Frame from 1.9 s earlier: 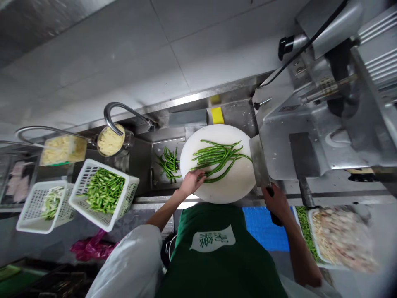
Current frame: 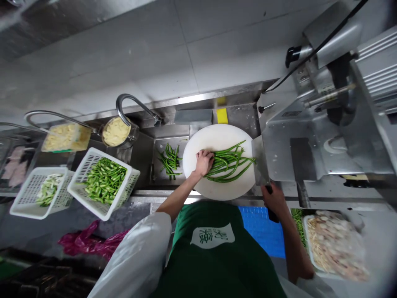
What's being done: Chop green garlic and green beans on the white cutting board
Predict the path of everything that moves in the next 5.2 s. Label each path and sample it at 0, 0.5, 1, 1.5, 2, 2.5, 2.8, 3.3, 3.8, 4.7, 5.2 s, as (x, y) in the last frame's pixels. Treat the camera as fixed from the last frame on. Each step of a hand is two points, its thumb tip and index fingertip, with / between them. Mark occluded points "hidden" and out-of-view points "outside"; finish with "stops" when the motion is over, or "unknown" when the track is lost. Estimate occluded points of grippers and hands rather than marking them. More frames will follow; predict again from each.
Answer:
steel cleaver with black handle: (262, 169) (263, 169) (263, 169) (274, 174) (286, 179) (267, 177) (268, 179) (270, 185) (239, 174) (225, 173) (218, 167)
bunch of long green beans: (226, 162) (225, 162) (225, 164) (224, 162) (227, 162) (227, 162) (226, 162) (226, 164) (220, 170) (225, 167) (227, 165)
long green bean with hooked tip: hidden (223, 132) (223, 147) (223, 147) (223, 147) (223, 147) (223, 147) (224, 141) stops
left hand: (213, 159)/(214, 157) (215, 141)/(219, 142) (201, 162)/(198, 153) (209, 171)/(204, 161) (208, 152)/(209, 145) (215, 173)/(209, 159) (206, 157)/(208, 149) (211, 147)/(212, 142) (199, 169)/(193, 158) unknown
right hand: (262, 185)/(261, 186) (262, 185)/(261, 186) (263, 185)/(262, 187) (274, 193)/(275, 195) (281, 196)/(281, 204) (264, 192)/(267, 202) (265, 193)/(269, 203) (266, 201)/(268, 213) (241, 188)/(247, 198) (229, 184)/(233, 189) (220, 181)/(224, 186)

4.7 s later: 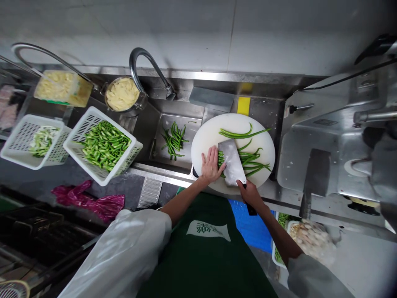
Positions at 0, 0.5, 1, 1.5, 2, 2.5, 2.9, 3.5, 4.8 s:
steel cleaver with black handle: (234, 167) (227, 160) (243, 168) (242, 168) (235, 164) (233, 160) (272, 171) (250, 169) (241, 164)
right hand: (236, 179)/(237, 184) (226, 174)/(229, 180) (245, 183)/(245, 189) (245, 183)/(247, 188) (237, 181)/(240, 185) (237, 176)/(239, 180) (271, 185)/(266, 192) (252, 184)/(253, 187) (243, 179)/(245, 185)

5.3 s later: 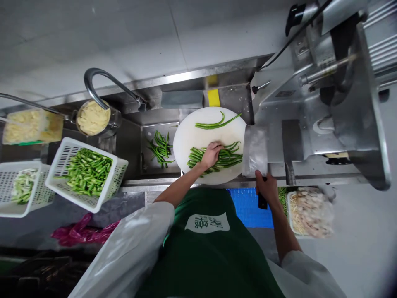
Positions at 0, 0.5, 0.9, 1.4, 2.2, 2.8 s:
steel cleaver with black handle: (256, 157) (241, 156) (239, 160) (229, 151) (259, 153) (244, 154)
bunch of long green beans: (215, 158) (214, 157) (207, 159) (208, 158) (215, 158) (208, 159)
left hand: (221, 148)/(227, 147) (202, 144)/(202, 134) (229, 156)/(220, 141) (228, 155)/(220, 141) (225, 146)/(225, 146) (235, 157)/(225, 143)
right hand: (255, 171)/(257, 180) (243, 170)/(243, 176) (243, 171)/(245, 175) (234, 167)/(237, 171) (259, 165)/(257, 174) (251, 166)/(252, 169)

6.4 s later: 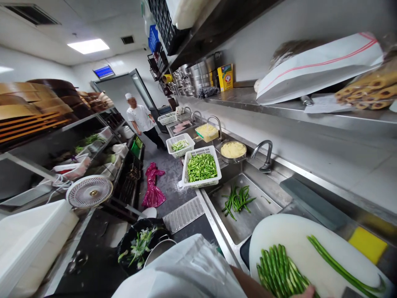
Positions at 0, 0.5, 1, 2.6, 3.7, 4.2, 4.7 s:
bunch of long green beans: hidden (286, 278) (293, 288) (305, 293) (299, 282) (301, 286) (308, 294)

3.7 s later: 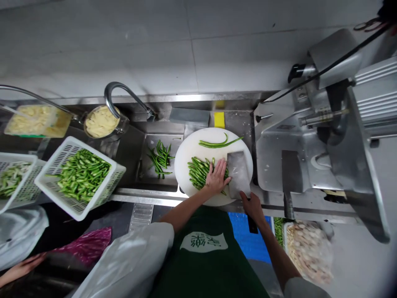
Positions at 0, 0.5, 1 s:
steel cleaver with black handle: (240, 180) (246, 175) (243, 184)
left hand: (231, 178)/(227, 162) (233, 180)/(230, 166) (213, 194)/(204, 171)
right hand: (240, 190)/(241, 195) (249, 191)/(253, 197) (242, 195)/(247, 205)

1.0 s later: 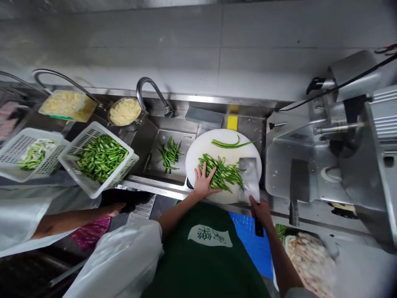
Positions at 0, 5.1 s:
steel cleaver with black handle: (250, 185) (228, 202)
bunch of long green beans: (221, 172) (153, 175)
left hand: (219, 191)/(213, 168) (52, 217)/(114, 201)
right hand: (249, 195)/(252, 205) (225, 216)/(223, 228)

